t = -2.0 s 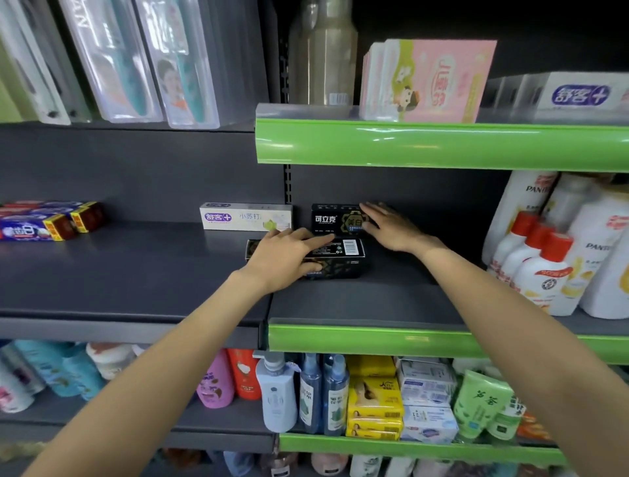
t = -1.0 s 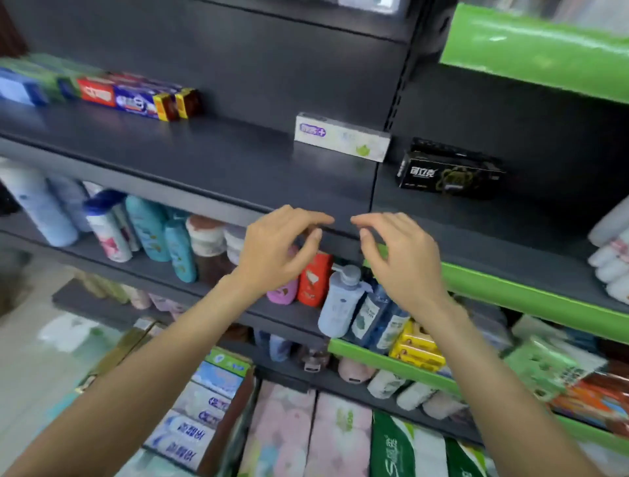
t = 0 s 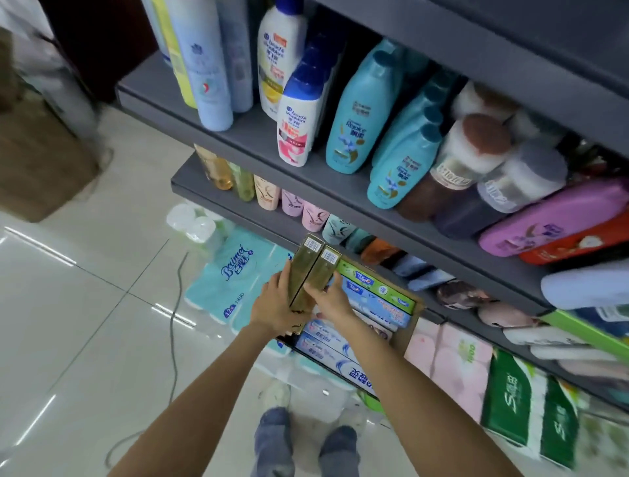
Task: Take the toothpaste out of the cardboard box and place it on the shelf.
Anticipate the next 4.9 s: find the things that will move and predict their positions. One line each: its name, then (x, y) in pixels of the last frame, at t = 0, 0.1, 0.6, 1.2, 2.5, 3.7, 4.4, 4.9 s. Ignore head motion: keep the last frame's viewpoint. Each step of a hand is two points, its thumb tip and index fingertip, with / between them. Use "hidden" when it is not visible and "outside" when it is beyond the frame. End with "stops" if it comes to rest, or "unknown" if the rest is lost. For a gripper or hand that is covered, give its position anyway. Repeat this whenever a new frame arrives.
gold toothpaste box: (316, 280) (314, 281) (368, 317) (550, 361) outside outside stops
gold toothpaste box: (301, 268) (298, 270) (302, 267) (406, 274) outside outside stops
left hand: (313, 314)/(287, 259) (308, 309)/(286, 265) (303, 290)/(288, 255) (448, 299)/(448, 245) outside outside (286, 328)/(284, 296) (282, 329)/(288, 302)
right hand: (302, 285)/(328, 273) (296, 280)/(329, 272) (363, 309)/(372, 302) (599, 378)/outside outside outside (355, 352)/(351, 319) (330, 360)/(303, 320)

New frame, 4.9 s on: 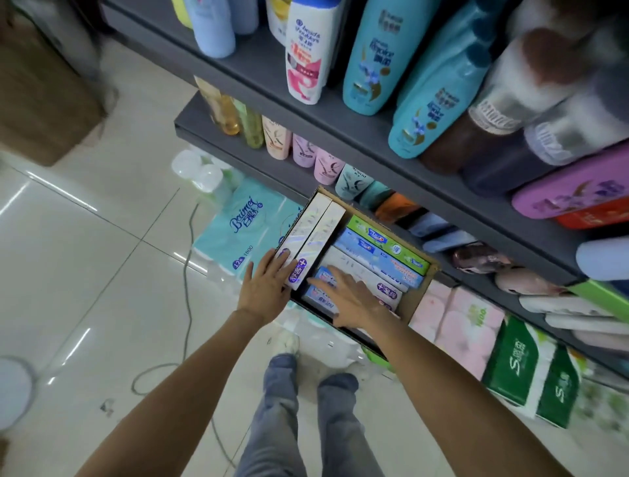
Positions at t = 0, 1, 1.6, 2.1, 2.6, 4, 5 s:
white and blue Lengsuanling toothpaste box: (329, 284) (444, 260) (454, 294) outside outside outside outside
white and blue Lengsuanling toothpaste box: (322, 301) (413, 233) (400, 237) (421, 44) outside outside outside
left hand: (288, 284)/(295, 257) (416, 310)/(412, 222) (503, 333)/(493, 307) (620, 116)/(580, 9) outside unknown
right hand: (335, 316)/(310, 276) (428, 243)/(483, 225) (515, 290)/(518, 254) outside outside outside (351, 267)/(333, 237)

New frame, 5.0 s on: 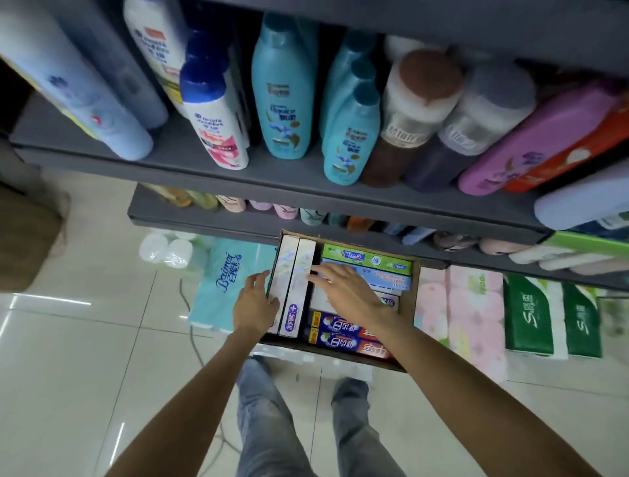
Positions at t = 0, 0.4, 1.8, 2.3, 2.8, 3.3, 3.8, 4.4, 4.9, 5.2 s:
white toothpaste box with purple logo: (298, 287) (299, 288) (471, 220) outside outside outside stops
white toothpaste box with purple logo: (281, 280) (276, 282) (365, 209) outside outside outside outside stops
green Crest toothpaste box: (367, 260) (367, 260) (367, 260) (367, 260) (367, 260) (367, 260) (367, 260) (367, 260) (367, 261) (364, 272)
blue Crest toothpaste box: (371, 278) (371, 278) (371, 278) (371, 278) (371, 278) (371, 278) (371, 278) (371, 278) (349, 275) (356, 288)
left hand: (275, 298)/(268, 272) (263, 299)/(265, 292) (340, 264)/(317, 193) unknown
right hand: (339, 296)/(311, 275) (304, 284)/(275, 276) (513, 266)/(524, 201) unknown

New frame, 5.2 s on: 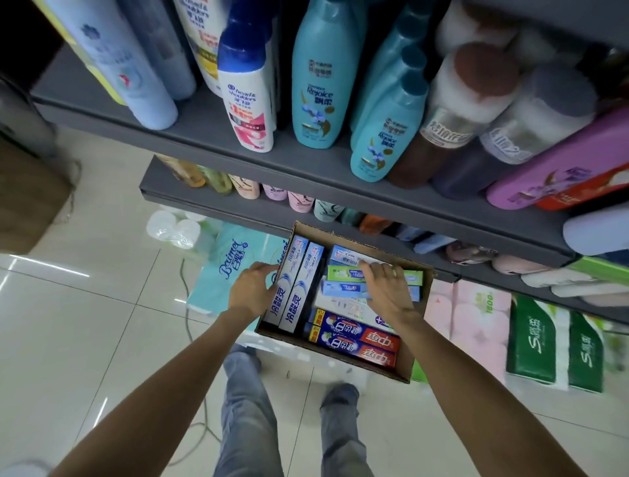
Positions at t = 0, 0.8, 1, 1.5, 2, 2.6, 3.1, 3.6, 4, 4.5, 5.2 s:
green Crest toothpaste box: (374, 275) (353, 252) (375, 253) (325, 200) (186, 59) hidden outside hidden hidden outside outside
blue Crest toothpaste box: (364, 291) (369, 273) (389, 280) (417, 278) hidden outside outside hidden hidden outside outside
left hand: (278, 281)/(279, 263) (372, 296)/(365, 269) (393, 307)/(379, 268) (344, 247)/(326, 209) (151, 117)/(160, 16) unknown
right hand: (378, 311)/(368, 271) (397, 278)/(420, 254) (390, 271)/(414, 253) (412, 269)/(417, 245) unknown

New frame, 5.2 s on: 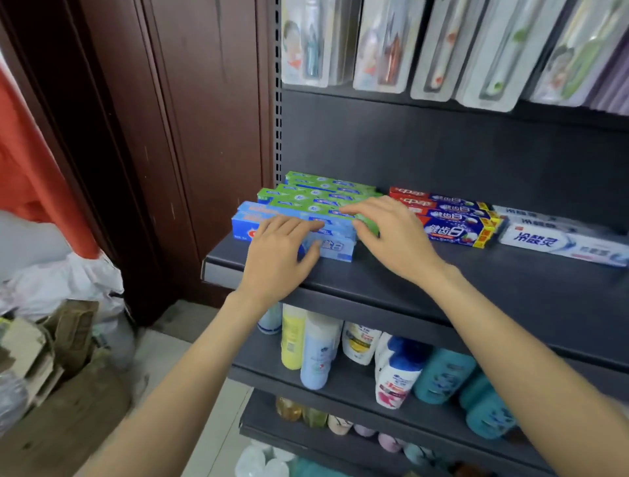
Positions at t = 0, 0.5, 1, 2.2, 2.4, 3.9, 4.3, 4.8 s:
white and blue Lengsuanling toothpaste box: outside outside outside outside outside outside (567, 244) (586, 250)
white and blue Lengsuanling toothpaste box: outside outside outside outside outside (552, 437) (571, 297) (609, 285)
left hand: (316, 239)/(318, 226) outside outside outside outside (567, 459)/(545, 399) (571, 308)/(561, 281) outside/(619, 257)
right hand: (356, 220)/(342, 211) outside outside outside outside outside (575, 246)/(563, 225) outside

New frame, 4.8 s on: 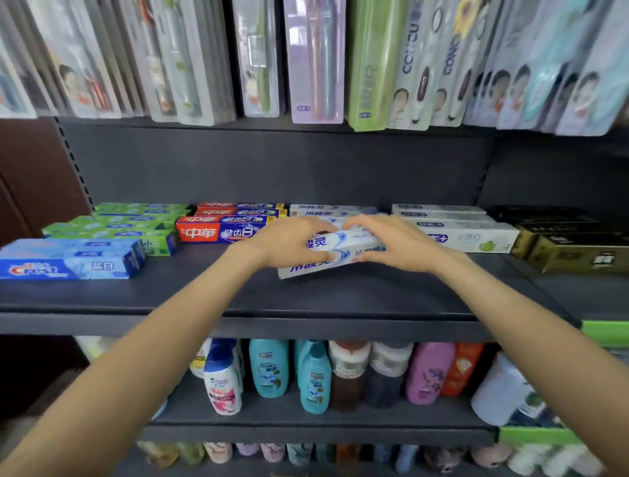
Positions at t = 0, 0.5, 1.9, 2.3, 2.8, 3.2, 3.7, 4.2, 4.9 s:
white and blue Lengsuanling toothpaste box: (329, 252) (344, 241) stops
white toothpaste box with purple logo: hidden hidden outside outside outside outside (433, 331) (455, 243) (498, 234)
white toothpaste box with purple logo: hidden hidden outside outside outside (282, 449) (301, 398) (453, 312) (511, 261)
left hand: (334, 251)/(336, 228) (332, 253)/(335, 236) outside outside outside outside/(287, 434) (299, 417)/(312, 382) (428, 328)/(414, 290) (493, 264)/(486, 242)
right hand: (354, 255)/(342, 222) (362, 252)/(352, 239) outside outside/(361, 452) outside/(339, 447) outside/(381, 460) (431, 376)/(454, 316) (473, 247)/(456, 224) (526, 262)/(513, 234)

